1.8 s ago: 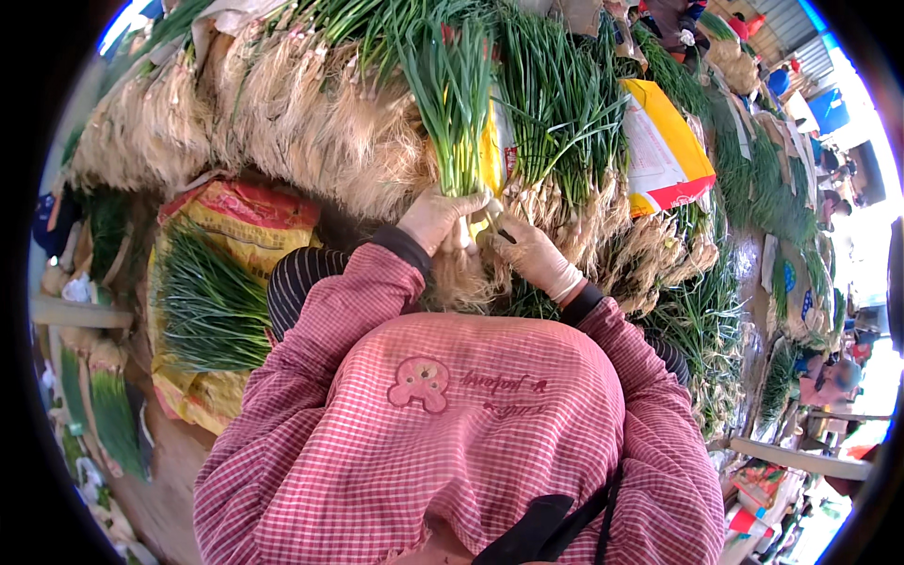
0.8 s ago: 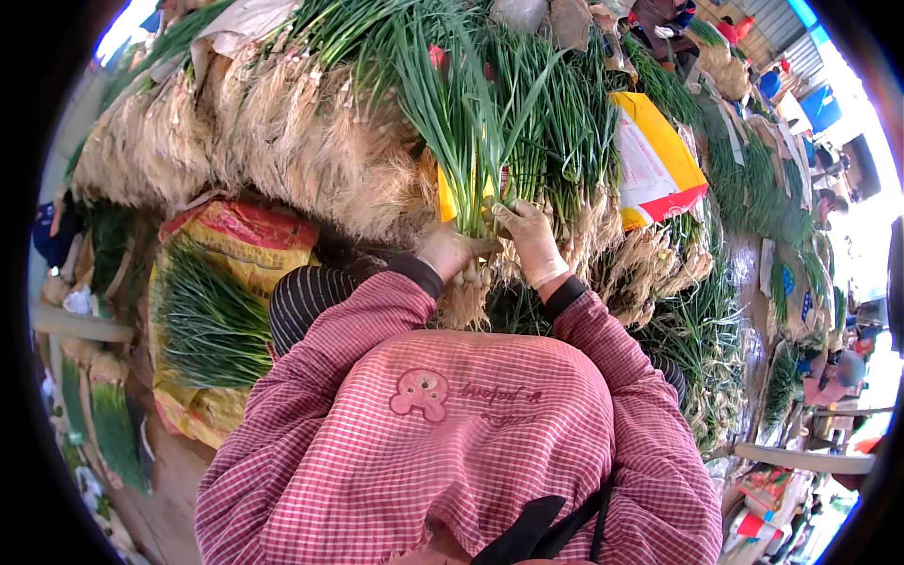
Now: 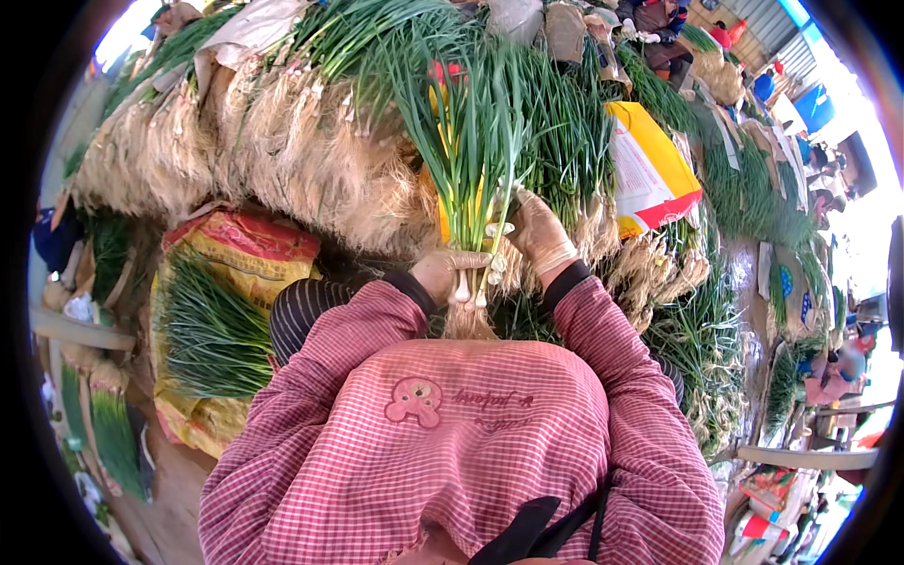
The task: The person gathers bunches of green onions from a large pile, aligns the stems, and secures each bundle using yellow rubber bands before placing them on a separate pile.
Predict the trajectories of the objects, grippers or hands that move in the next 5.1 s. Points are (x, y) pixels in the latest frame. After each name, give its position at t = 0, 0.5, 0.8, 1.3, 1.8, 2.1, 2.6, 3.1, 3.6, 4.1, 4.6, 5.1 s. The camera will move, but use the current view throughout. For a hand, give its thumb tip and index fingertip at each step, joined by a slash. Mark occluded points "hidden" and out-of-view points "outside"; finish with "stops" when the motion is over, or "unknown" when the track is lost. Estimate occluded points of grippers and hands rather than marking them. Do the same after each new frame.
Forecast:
bunch of green onions: (468, 191) (441, 186) (449, 181) (464, 192) (457, 198) (488, 215) (429, 181) (409, 178) (394, 177) (391, 180) (404, 190) (392, 193)
left hand: (485, 254)/(498, 241) (469, 231)/(483, 235) (478, 225)/(494, 217) (491, 252)/(495, 260) (475, 227)/(490, 231) (500, 264)/(519, 249) (452, 238)/(463, 223) (440, 222)/(447, 206) (428, 206)/(438, 197) (436, 211)/(446, 188) (453, 236)/(462, 243) (429, 227)/(441, 236)
right hand: (509, 196)/(495, 192) (580, 201)/(589, 196) (549, 217)/(546, 214) (526, 256)/(526, 248) (543, 280)/(537, 268) (507, 275)/(498, 253) (593, 205)/(608, 190) (591, 166)/(590, 166) (551, 189)/(561, 185) (558, 160)/(551, 165) (474, 247)/(481, 245) (516, 200)/(511, 213)

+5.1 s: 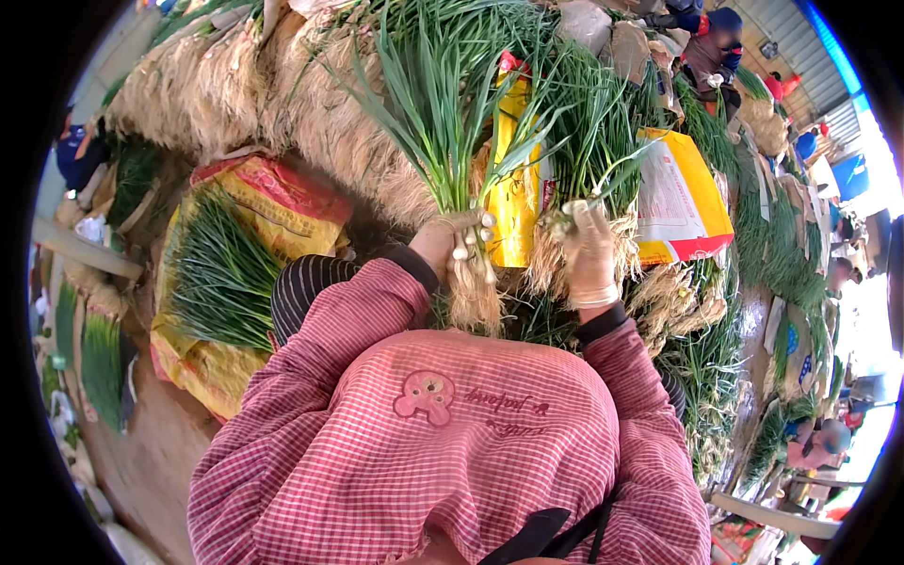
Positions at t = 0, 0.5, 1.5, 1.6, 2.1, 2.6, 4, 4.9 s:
bunch of green onions: (451, 169) (453, 175) (454, 178) (452, 177) (382, 141) (428, 157) (469, 170) (481, 174)
single green onion stalk: hidden hidden hidden hidden (554, 137) (491, 186) (527, 195) (522, 174)
left hand: (480, 211)/(490, 224) (474, 218)/(490, 232) (461, 227)/(482, 223) (458, 227)/(480, 223) (381, 187)/(406, 178) (460, 207)/(471, 206) (500, 219)/(510, 221) (502, 232)/(514, 235)
right hand: (573, 204)/(565, 216) (541, 175)/(536, 188) (498, 203)/(515, 187) (493, 199)/(506, 186) (556, 154)/(560, 150) (489, 246)/(484, 228) (515, 257)/(521, 251) (517, 197)/(522, 190)

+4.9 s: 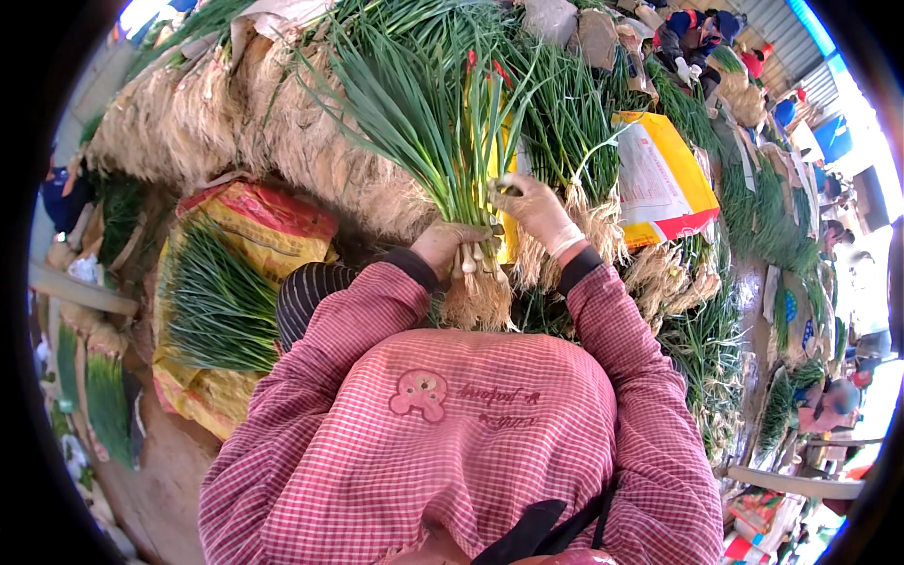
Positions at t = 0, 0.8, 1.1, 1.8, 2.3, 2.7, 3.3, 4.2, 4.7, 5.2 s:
bunch of green onions: (456, 177) (469, 180) (467, 183) (462, 177) (466, 186) (460, 186) (439, 156) (463, 178) (428, 157) (438, 170)
left hand: (483, 231)/(495, 233) (499, 247)/(500, 245) (492, 235)/(500, 245) (494, 231)/(498, 242) (493, 236)/(508, 239) (483, 232)/(498, 224) (472, 204)/(481, 181) (486, 233)/(504, 242) (466, 209)/(476, 186) (472, 221)/(486, 203)
right hand: (494, 195)/(498, 188) (492, 223)/(502, 214) (539, 201)/(533, 201) (559, 145)/(566, 147) (554, 270)/(552, 256) (597, 296)/(584, 290) (561, 175)/(571, 180) (529, 202)/(520, 201) (557, 209)/(566, 192) (524, 239)/(522, 229)

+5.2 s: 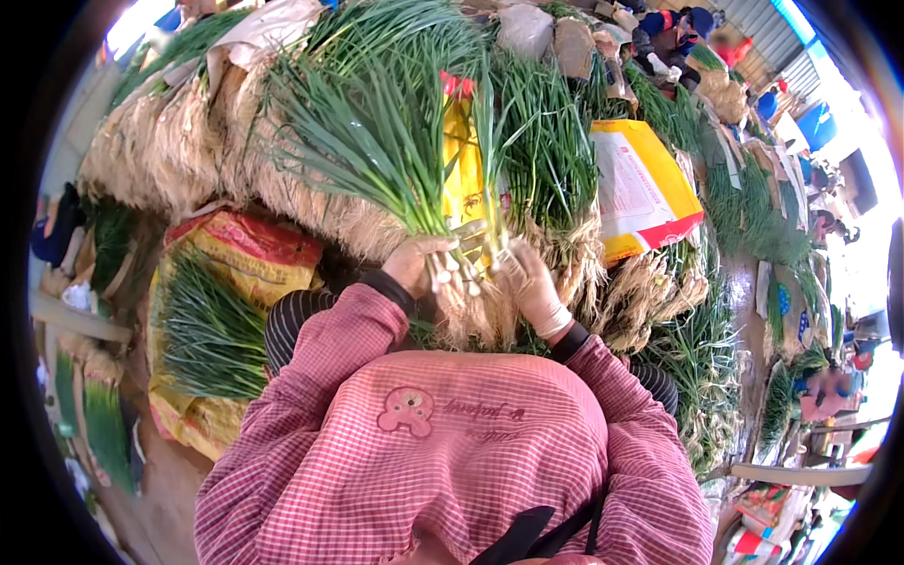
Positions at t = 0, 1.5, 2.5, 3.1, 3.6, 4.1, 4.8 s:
bunch of green onions: (412, 195) (435, 206) (418, 191) (401, 194) (398, 185) (414, 188) (397, 191)
left hand: (448, 244)/(463, 225) (468, 262)/(472, 270) (448, 243)/(462, 236) (437, 231)/(449, 213) (426, 232)/(434, 213) (426, 223)/(449, 191) (419, 230)/(436, 208)
right hand: (502, 259)/(500, 249) (502, 266)/(503, 260) (520, 237)/(528, 223) (532, 287)/(528, 278) (571, 310)/(567, 303) (577, 205)/(585, 210) (561, 188)/(564, 187)

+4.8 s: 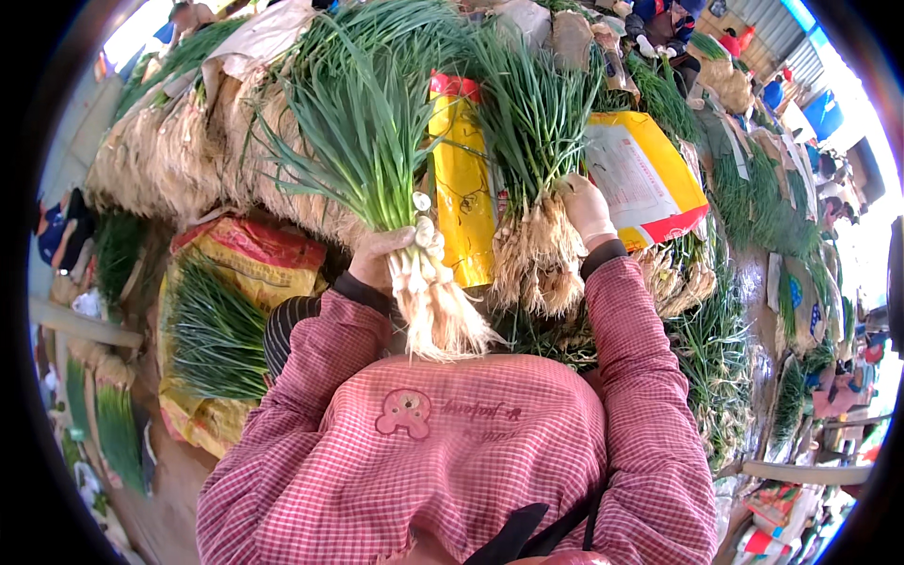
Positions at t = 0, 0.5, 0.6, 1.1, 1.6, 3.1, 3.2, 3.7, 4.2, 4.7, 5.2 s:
bunch of green onions: (386, 195) (412, 196) (408, 200) (410, 199) (420, 196) (435, 213) (438, 212) (414, 202) (409, 203) (414, 211) (425, 211)
single green onion stalk: hidden hidden hidden hidden hidden hidden hidden (538, 206) (495, 189) (467, 195) hidden
left hand: (408, 233)/(426, 210) (450, 248)/(457, 233) (447, 253)/(455, 238) (441, 253)/(450, 238) (449, 237)/(463, 233) (469, 262)/(481, 271) (467, 266)/(478, 276) (440, 244)/(457, 245) (439, 238)/(461, 223) (438, 257)/(450, 242) (450, 268)/(467, 253)
right hand: (560, 183)/(564, 182) (560, 173)/(571, 180) (559, 171)/(573, 181) (625, 286)/(629, 292) (576, 193)/(576, 187) (511, 290)/(510, 277) (490, 261)/(487, 246) (532, 266)/(523, 245) (502, 237)/(513, 237) (467, 209)/(454, 209) (543, 265)/(541, 260)

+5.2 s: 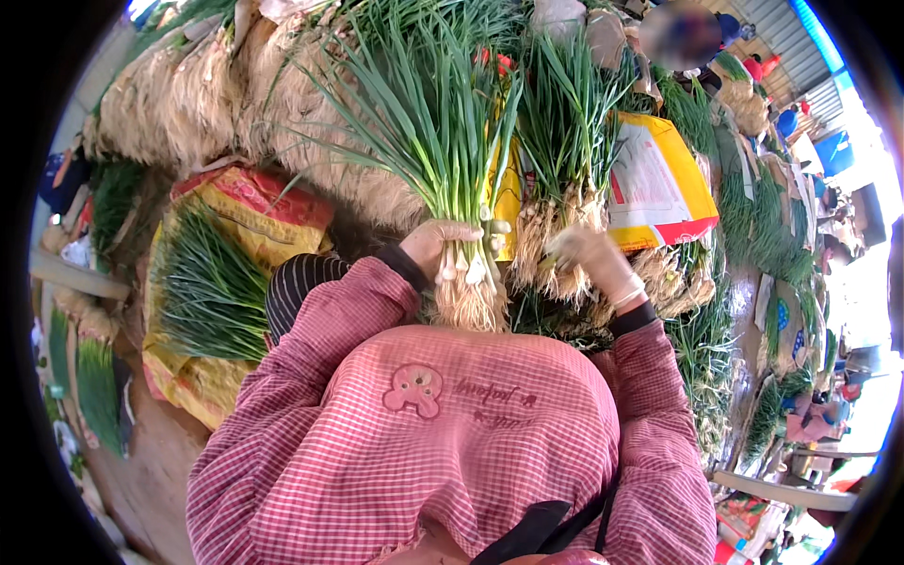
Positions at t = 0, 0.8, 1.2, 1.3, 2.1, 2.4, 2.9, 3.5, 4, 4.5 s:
bunch of green onions: (453, 178) (463, 177) (464, 176) (463, 175) (463, 174) (466, 173) (476, 171) (478, 163) (425, 159) (422, 151)
left hand: (473, 238)/(490, 226) (485, 254)/(489, 245) (478, 249)/(477, 245) (477, 247)/(477, 243) (472, 250)/(476, 237) (483, 244)/(485, 233) (484, 256)/(489, 225) (499, 252)/(508, 219) (446, 211)/(473, 200) (435, 185)/(469, 164)
right hand: (562, 247)/(559, 242) (506, 96)/(502, 91) (513, 106)/(514, 99) (517, 104)/(522, 99) (595, 70)/(585, 74) (524, 92)/(527, 106) (635, 44)/(620, 41) (616, 45)/(618, 49) (567, 312)/(563, 308) (573, 176)/(585, 180)

